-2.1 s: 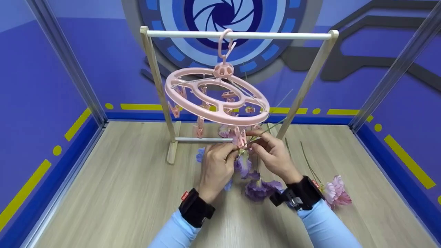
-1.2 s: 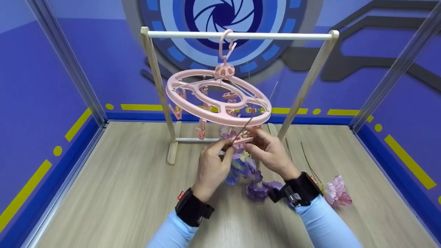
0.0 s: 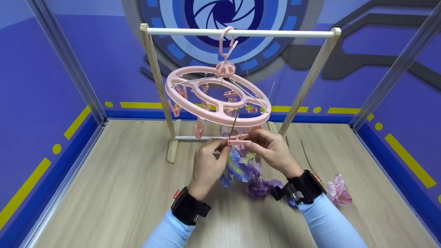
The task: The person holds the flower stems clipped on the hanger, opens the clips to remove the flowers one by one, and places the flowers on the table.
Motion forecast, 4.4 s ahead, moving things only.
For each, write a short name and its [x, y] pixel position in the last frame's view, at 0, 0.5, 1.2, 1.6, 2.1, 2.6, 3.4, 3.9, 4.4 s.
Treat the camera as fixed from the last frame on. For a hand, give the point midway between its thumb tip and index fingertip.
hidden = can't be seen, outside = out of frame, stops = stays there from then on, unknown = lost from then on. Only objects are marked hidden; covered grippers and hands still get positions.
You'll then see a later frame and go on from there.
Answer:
blue artificial flower: [234, 167] [234, 167] [231, 168] [228, 170] [226, 171] [221, 174] [218, 182] [213, 187] [211, 189]
left hand: [234, 147] [232, 148] [232, 148] [231, 147] [229, 149] [228, 150] [223, 161] [219, 166] [216, 167]

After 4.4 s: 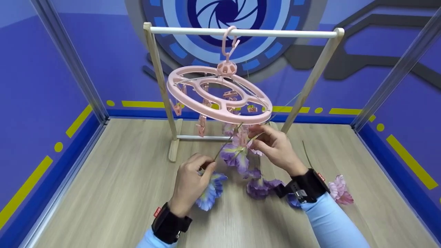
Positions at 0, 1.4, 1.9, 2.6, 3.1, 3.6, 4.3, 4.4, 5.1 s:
blue artificial flower: [212, 188] [208, 195] [204, 197] [208, 196] [212, 194] [216, 190] [214, 186] stops
left hand: [218, 166] [209, 172] [204, 172] [209, 173] [212, 172] [215, 169] stops
right hand: [253, 139] [247, 148] [248, 148] [242, 158] [233, 166] [229, 171] [225, 178] stops

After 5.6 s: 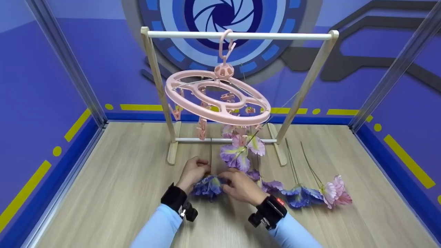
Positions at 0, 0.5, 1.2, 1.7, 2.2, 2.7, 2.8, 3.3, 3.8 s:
blue artificial flower: [208, 185] [222, 187] stops
light purple artificial flower: [236, 156] [236, 156] [236, 156] [238, 154] [240, 157] [244, 157] [243, 158] [239, 157] [221, 149]
left hand: [211, 168] [210, 162] [224, 160] [234, 158] [241, 155] [246, 148] [245, 150] [242, 152] [242, 154]
right hand: [222, 183] [229, 181] [244, 168] [264, 146] [267, 139] [264, 135] [264, 136] [263, 138] [258, 144]

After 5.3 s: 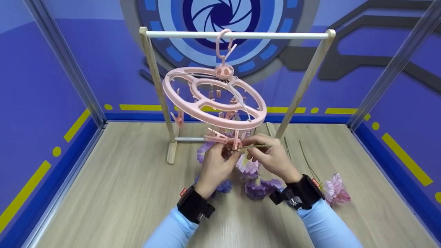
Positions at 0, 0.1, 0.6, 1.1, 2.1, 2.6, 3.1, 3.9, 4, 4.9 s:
light purple artificial flower: [207, 152] [206, 151] [203, 148] [205, 147] [226, 167] [222, 175] stops
left hand: [242, 149] [241, 150] [243, 151] [241, 148] [236, 150] [233, 154] stops

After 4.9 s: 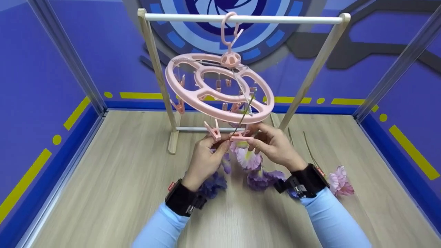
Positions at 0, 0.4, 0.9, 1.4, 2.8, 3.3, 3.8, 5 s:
light purple artificial flower: [225, 163] [228, 163] [226, 163] [216, 174] [205, 177] [193, 176] [181, 173] [167, 181]
left hand: [234, 143] [235, 142] [235, 142] [234, 143] [227, 148] [222, 150] [215, 151] [196, 159]

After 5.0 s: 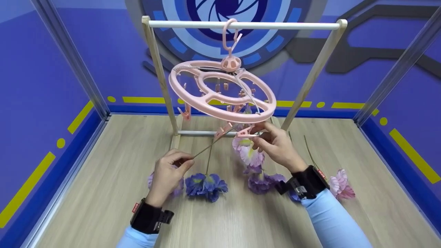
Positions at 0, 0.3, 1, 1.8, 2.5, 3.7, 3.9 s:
light purple artificial flower: [169, 183] [166, 188] [176, 194] [177, 196] [176, 193] [177, 189] [178, 188]
left hand: [197, 162] [192, 163] [189, 159] [188, 162] [186, 163] stops
right hand: [254, 136] [255, 135] [243, 148] [224, 160] [224, 162] stops

